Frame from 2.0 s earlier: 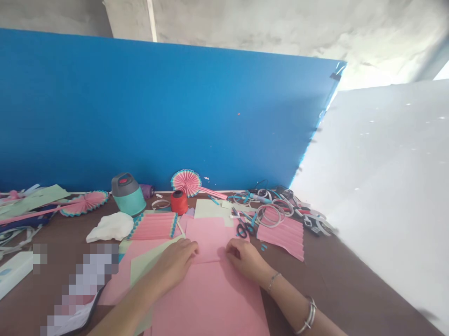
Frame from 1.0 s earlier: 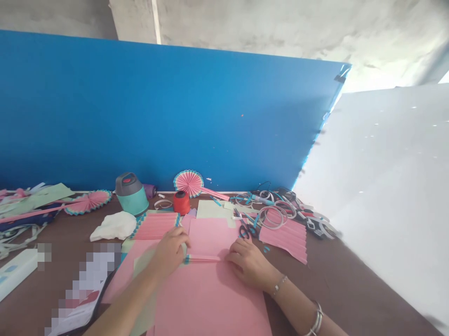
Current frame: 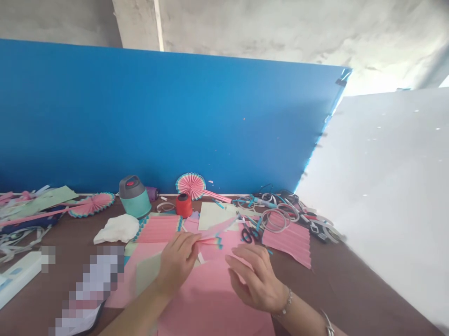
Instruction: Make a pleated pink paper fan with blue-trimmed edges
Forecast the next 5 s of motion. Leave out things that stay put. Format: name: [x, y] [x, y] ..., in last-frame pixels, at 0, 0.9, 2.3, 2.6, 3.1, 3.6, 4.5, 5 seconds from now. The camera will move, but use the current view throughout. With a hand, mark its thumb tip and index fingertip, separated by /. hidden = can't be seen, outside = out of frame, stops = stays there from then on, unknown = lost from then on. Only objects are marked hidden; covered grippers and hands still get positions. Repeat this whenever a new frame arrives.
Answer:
pink paper sheet with blue-trimmed edges: [214, 231] [214, 246] [213, 245] [213, 245] [213, 245] [212, 245] [214, 242] [208, 229]
left hand: [194, 245]/[201, 240] [197, 265]/[201, 274] [197, 257]/[191, 266] [196, 257]/[193, 264] [194, 261]/[192, 266] [194, 260]/[195, 262] [180, 252]/[196, 250] [211, 251]/[210, 257]
right hand: [233, 269]/[223, 256] [235, 264]/[226, 269] [238, 256]/[234, 260] [239, 257]/[234, 261] [240, 260]/[233, 261] [240, 260]/[233, 261] [238, 264]/[226, 264] [226, 261]/[215, 255]

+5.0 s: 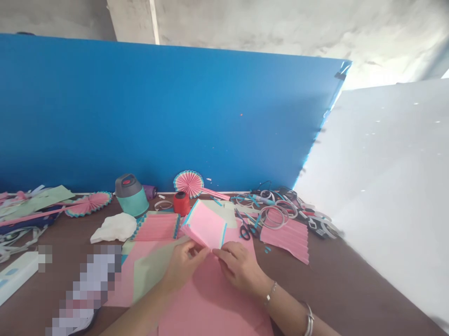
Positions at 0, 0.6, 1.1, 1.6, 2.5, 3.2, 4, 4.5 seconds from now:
pink paper sheet with blue-trimmed edges: [206, 227] [209, 234] [213, 247] [212, 246] [212, 244] [212, 244] [212, 244] [212, 234]
left hand: [208, 248]/[208, 255] [202, 249]/[213, 242] [198, 262]/[203, 269] [192, 259]/[196, 267] [193, 254]/[195, 262] [192, 254]/[197, 259] [180, 261]/[194, 271] [191, 248]/[197, 251]
right hand: [224, 258]/[212, 252] [225, 257]/[218, 245] [236, 266]/[222, 265] [235, 257]/[230, 262] [236, 256]/[233, 259] [235, 256]/[233, 259] [239, 261]/[227, 264] [233, 252]/[225, 248]

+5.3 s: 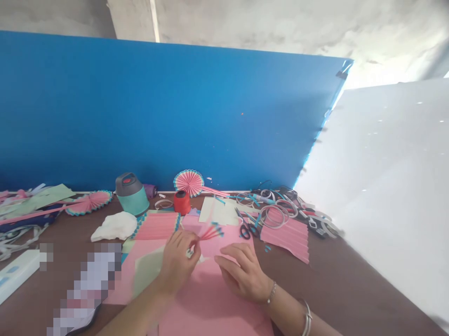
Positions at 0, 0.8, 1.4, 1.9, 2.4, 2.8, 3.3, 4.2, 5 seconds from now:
pink paper sheet with blue-trimmed edges: [203, 233] [213, 244] [212, 245] [212, 245] [212, 245] [212, 245] [213, 235] [205, 224] [214, 246]
left hand: [195, 243]/[199, 244] [201, 258]/[205, 266] [196, 256]/[198, 263] [196, 257]/[198, 264] [197, 256]/[207, 259] [192, 259]/[203, 269] [184, 237]/[191, 229] [198, 243]/[204, 242] [202, 260]/[207, 265]
right hand: [224, 266]/[213, 259] [234, 258]/[225, 258] [234, 254]/[231, 258] [234, 255]/[231, 259] [235, 256]/[225, 253] [235, 259]/[224, 264] [235, 251]/[226, 249] [224, 266]/[211, 258] [234, 259]/[224, 256]

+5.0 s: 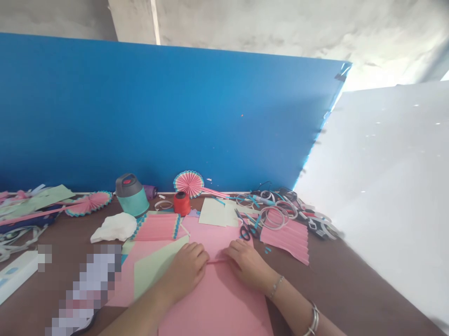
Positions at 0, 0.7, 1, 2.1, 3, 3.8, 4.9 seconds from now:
pink paper sheet with blue-trimmed edges: [213, 247] [212, 249] [213, 248] [212, 249] [209, 247] [211, 232] [206, 237]
left hand: [202, 261]/[207, 266] [196, 258]/[197, 264] [193, 255]/[194, 262] [192, 257]/[198, 260] [177, 251]/[194, 250] [188, 238]/[187, 223] [184, 240]/[183, 229]
right hand: [233, 261]/[224, 258] [233, 256]/[231, 259] [232, 253]/[232, 259] [234, 256]/[232, 257] [238, 261]/[225, 262] [234, 247]/[230, 244] [232, 253]/[227, 251]

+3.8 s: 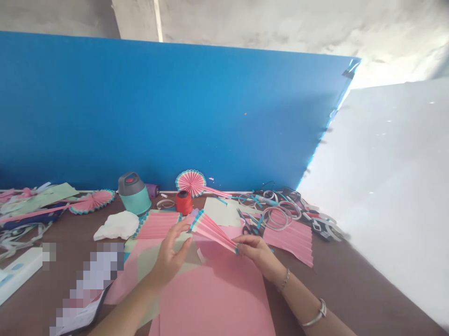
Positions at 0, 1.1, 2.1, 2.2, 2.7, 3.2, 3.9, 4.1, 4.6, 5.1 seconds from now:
pink paper sheet with blue-trimmed edges: [213, 231] [208, 237] [207, 238] [206, 238] [204, 228] [216, 234] [216, 238] [216, 241] [213, 244] [210, 246]
left hand: [190, 238]/[189, 222] [186, 239]/[186, 229] [189, 238]/[186, 224] [189, 237]/[185, 223] [202, 251]/[201, 248] [204, 251]/[207, 244] [203, 251]/[214, 246] [202, 252]/[213, 248] [203, 256]/[213, 255] [203, 260]/[211, 262]
right hand: [237, 247]/[232, 245] [234, 253]/[230, 251] [229, 260]/[225, 255] [228, 263]/[223, 257] [234, 252]/[225, 247] [216, 274]/[210, 263] [232, 249]/[225, 244] [232, 249]/[225, 243] [231, 256]/[225, 244] [236, 256]/[227, 251]

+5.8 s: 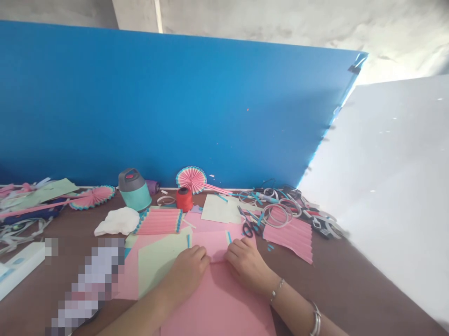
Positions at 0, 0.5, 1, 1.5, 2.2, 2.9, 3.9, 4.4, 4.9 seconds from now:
pink paper sheet with blue-trimmed edges: [211, 246] [210, 247] [210, 246] [210, 246] [210, 245] [211, 246] [209, 222] [212, 227] [214, 242]
left hand: [202, 264]/[208, 268] [196, 258]/[199, 267] [192, 252]/[193, 262] [191, 252]/[195, 259] [191, 253]/[195, 260] [186, 255]/[196, 268] [208, 242]/[208, 243] [195, 237]/[202, 232] [203, 256]/[212, 255]
right hand: [232, 259]/[230, 263] [235, 256]/[229, 258] [233, 248]/[232, 254] [231, 249]/[233, 253] [233, 250]/[232, 254] [237, 253]/[226, 258] [222, 255]/[214, 250] [234, 252]/[226, 241] [232, 251]/[230, 255]

